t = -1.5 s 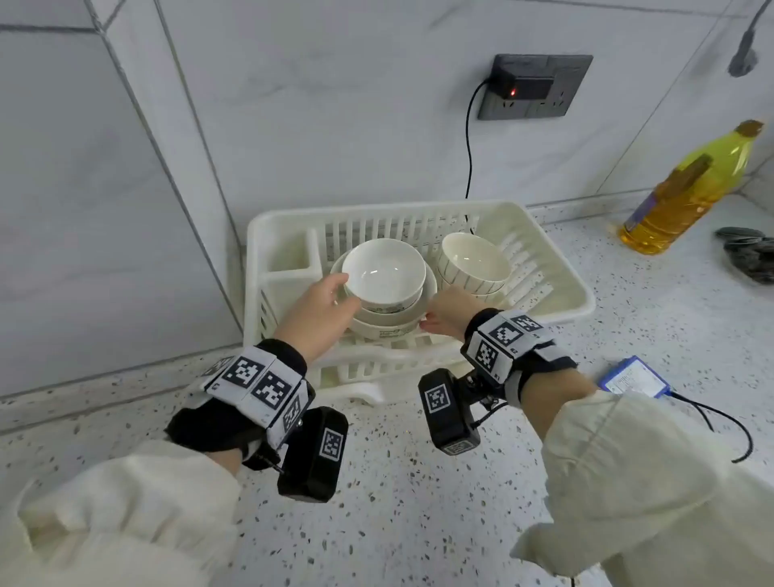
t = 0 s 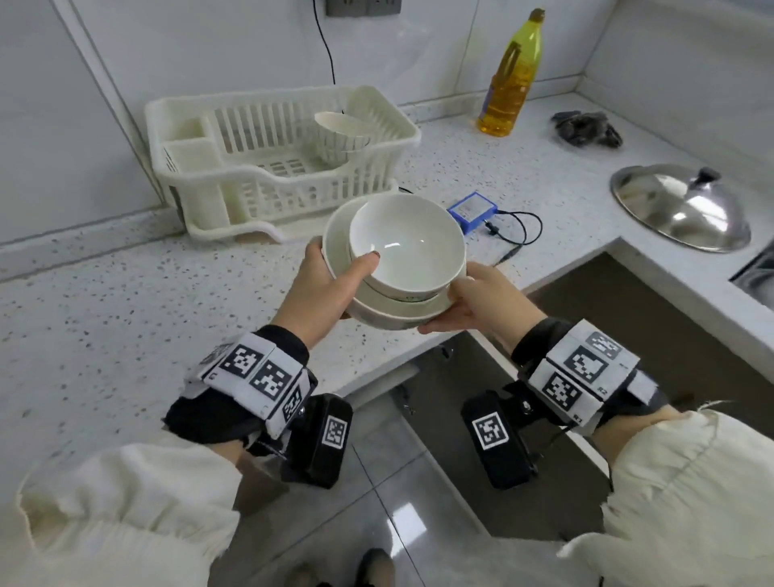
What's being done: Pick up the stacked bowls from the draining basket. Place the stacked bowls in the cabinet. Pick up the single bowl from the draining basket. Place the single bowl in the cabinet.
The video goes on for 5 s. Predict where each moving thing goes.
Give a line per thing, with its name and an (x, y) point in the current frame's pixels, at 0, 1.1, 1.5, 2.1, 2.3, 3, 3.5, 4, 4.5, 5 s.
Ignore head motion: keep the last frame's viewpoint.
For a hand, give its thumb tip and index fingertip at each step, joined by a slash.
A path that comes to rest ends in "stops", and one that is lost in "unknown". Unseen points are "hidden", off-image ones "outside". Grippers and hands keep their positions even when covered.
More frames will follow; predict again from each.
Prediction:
stack of white bowls: (397, 258) (342, 431) (317, 402) hidden hidden hidden hidden hidden hidden hidden
cream striped bowl: (341, 136) (341, 136) (341, 136) (341, 136) (341, 136) (341, 136) (339, 130) (335, 130) (323, 99) (432, 251)
left hand: (374, 247)/(349, 228) (331, 443)/(311, 417) (316, 412)/(285, 398) (316, 412)/(318, 414) (347, 415)/(346, 409) (327, 173)/(330, 165) (313, 107)/(319, 109) (320, 112)/(311, 122) (316, 94)/(302, 97) (401, 265)/(397, 241)
right hand: (430, 290)/(429, 282) (365, 434)/(365, 432) (339, 408)/(337, 401) (346, 408)/(338, 408) (360, 410)/(348, 419) (364, 172)/(349, 176) (350, 137)/(364, 138) (352, 147)/(349, 152) (360, 104)/(352, 110) (465, 272)/(446, 255)

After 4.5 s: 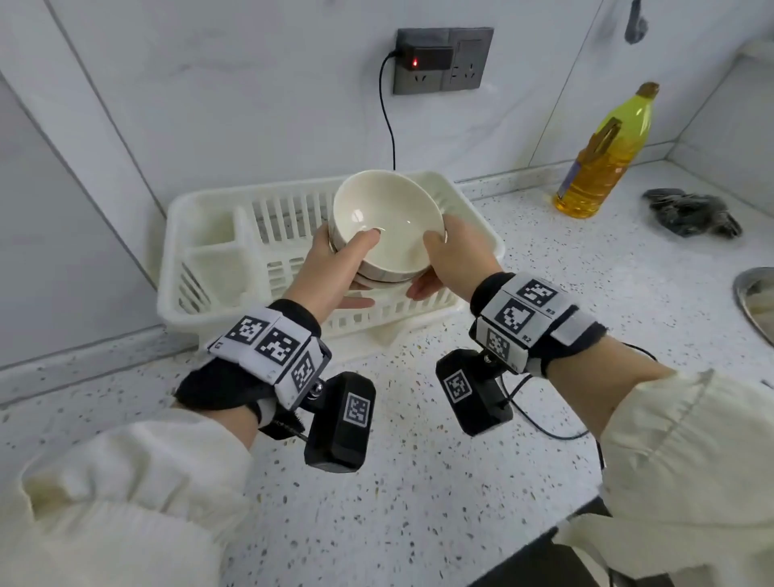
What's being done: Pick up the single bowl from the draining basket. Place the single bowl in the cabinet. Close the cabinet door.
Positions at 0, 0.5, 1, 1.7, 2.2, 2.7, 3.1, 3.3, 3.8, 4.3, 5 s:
cream striped bowl: (386, 226) (577, 565) outside (436, 575) (420, 542) (422, 541) (424, 544) (424, 544) (424, 544) (424, 544) hidden
brown cabinet door: (588, 557) (588, 557) (588, 557) (588, 557) (588, 557) (588, 557) (588, 557) (588, 557) (588, 557) outside (408, 584)
left hand: (378, 230)/(357, 221) (491, 521)/(479, 450) outside (406, 560)/(402, 528) (396, 529)/(388, 500) (397, 530)/(384, 493) (397, 532)/(387, 496) (406, 549)/(391, 514) outside outside/(395, 582) outside
right hand: (435, 233)/(421, 233) (596, 539)/(552, 474) outside (449, 567)/(439, 543) (428, 522)/(425, 509) (430, 526)/(424, 493) (431, 524)/(427, 493) (448, 550)/(440, 519) outside outside outside

